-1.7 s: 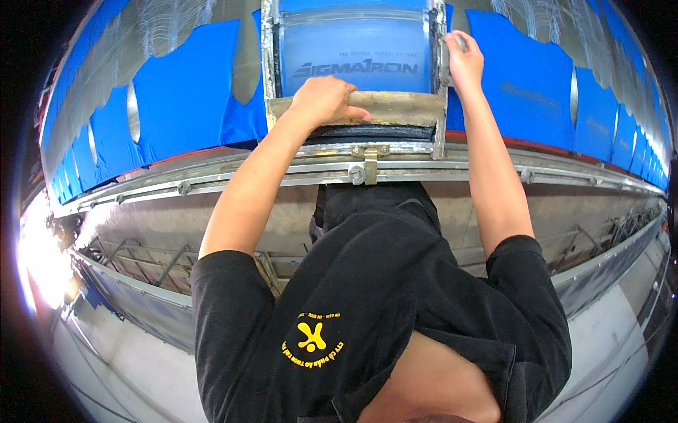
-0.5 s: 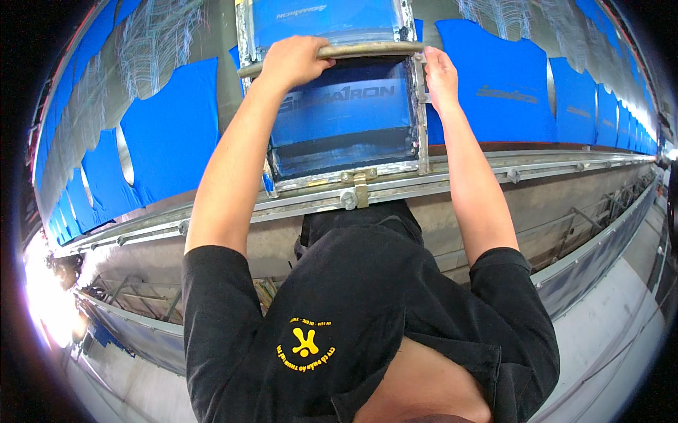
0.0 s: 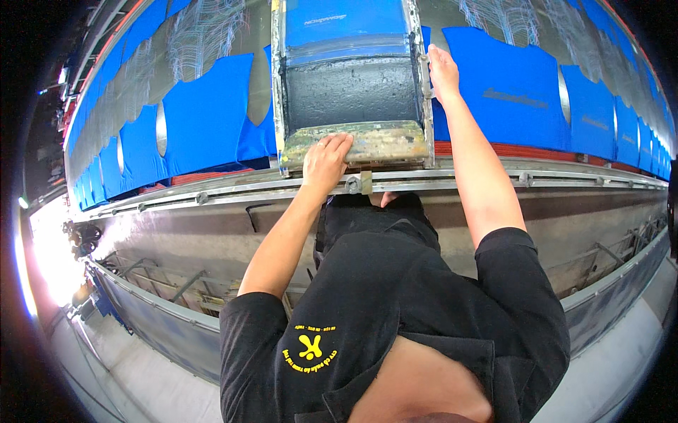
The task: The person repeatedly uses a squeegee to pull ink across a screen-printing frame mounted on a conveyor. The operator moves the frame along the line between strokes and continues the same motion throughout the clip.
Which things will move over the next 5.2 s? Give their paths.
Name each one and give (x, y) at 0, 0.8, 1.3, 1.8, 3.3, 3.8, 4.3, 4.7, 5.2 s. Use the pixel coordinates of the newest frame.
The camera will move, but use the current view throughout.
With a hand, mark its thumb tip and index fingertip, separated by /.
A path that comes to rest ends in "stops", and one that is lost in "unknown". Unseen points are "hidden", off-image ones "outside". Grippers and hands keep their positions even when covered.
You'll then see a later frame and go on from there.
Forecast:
ink-stained wooden squeegee: (356, 144) (351, 48) (358, 76) (359, 136) (354, 125) (356, 55) (357, 108) (364, 136) (351, 145)
metal screen-printing frame: (350, 70) (344, 58) (344, 58) (344, 58) (344, 58) (344, 58) (344, 58) (344, 58) (337, 62)
left hand: (339, 157)/(350, 136) (323, 64)/(314, 55) (326, 91)/(311, 79) (313, 152)/(310, 135) (308, 138)/(296, 132) (319, 68)/(300, 63) (318, 123)/(303, 113) (318, 157)/(313, 135) (343, 162)/(352, 135)
right hand: (430, 47)/(427, 50) (410, 47)/(427, 34) (399, 80)/(405, 70) (405, 142)/(409, 130) (397, 130)/(411, 122) (392, 57)/(408, 50) (400, 112)/(411, 103) (408, 115)/(420, 104) (436, 46)/(441, 42)

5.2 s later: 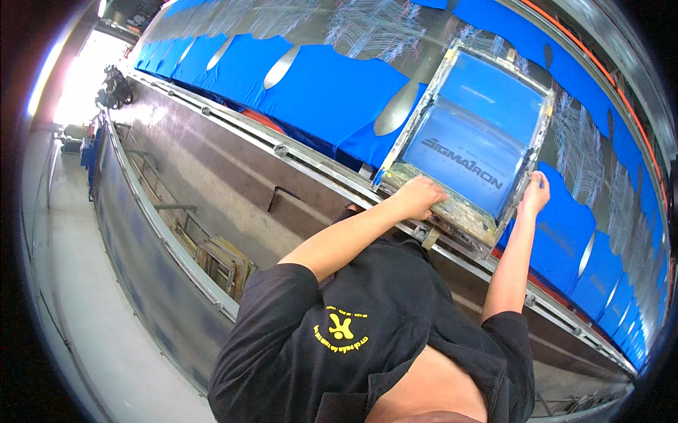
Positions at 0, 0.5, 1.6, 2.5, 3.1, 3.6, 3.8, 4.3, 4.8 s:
ink-stained wooden squeegee: (440, 203) (342, 146) (366, 84) (347, 137) (339, 142) (377, 75) (381, 75) (366, 96) (337, 128)
metal screen-printing frame: (474, 137) (368, 78) (374, 79) (382, 74) (370, 82) (373, 84) (365, 76) stops
left hand: (425, 211)/(445, 197) (333, 155)/(350, 140) (349, 84)/(364, 80) (328, 149)/(343, 136) (327, 144)/(346, 133) (368, 78)/(380, 73) (359, 74)/(362, 66) (329, 92)/(330, 81) (305, 123)/(302, 110)
right hand: (534, 171)/(537, 170) (453, 118)/(460, 116) (449, 110)/(444, 113) (456, 116)/(452, 116) (452, 117)/(454, 116) (454, 118)/(446, 115) (433, 95)/(449, 99) (394, 118)/(405, 111) (369, 149)/(379, 143)

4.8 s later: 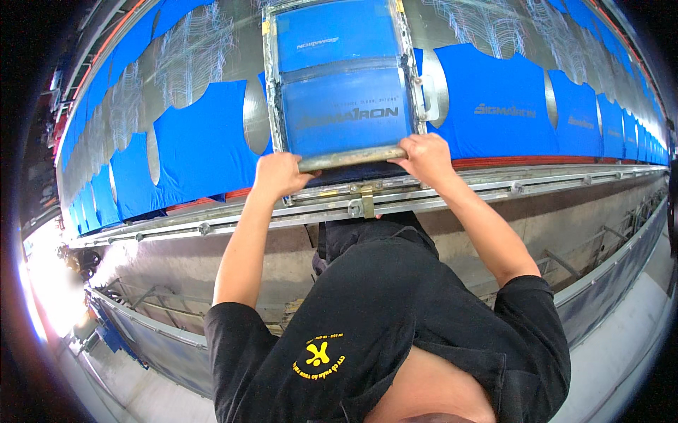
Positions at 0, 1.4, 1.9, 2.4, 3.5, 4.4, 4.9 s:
ink-stained wooden squeegee: (352, 158) (351, 148) (346, 89) (356, 161) (238, 194) (194, 137) (196, 133)
metal screen-printing frame: (343, 85) (343, 85) (343, 85) (343, 85) (220, 114) (204, 129) (202, 131)
left hand: (314, 175)/(295, 163) (314, 166)/(289, 161) (315, 105)/(291, 101) (314, 180)/(302, 169) (235, 209)/(235, 185) (186, 149)/(192, 131) (193, 144)/(195, 127)
right hand: (397, 157)/(405, 147) (393, 149)/(408, 140) (387, 89)/(398, 80) (405, 164)/(405, 153) (297, 85)/(304, 80) (254, 100)/(254, 102) (249, 99)/(249, 104)

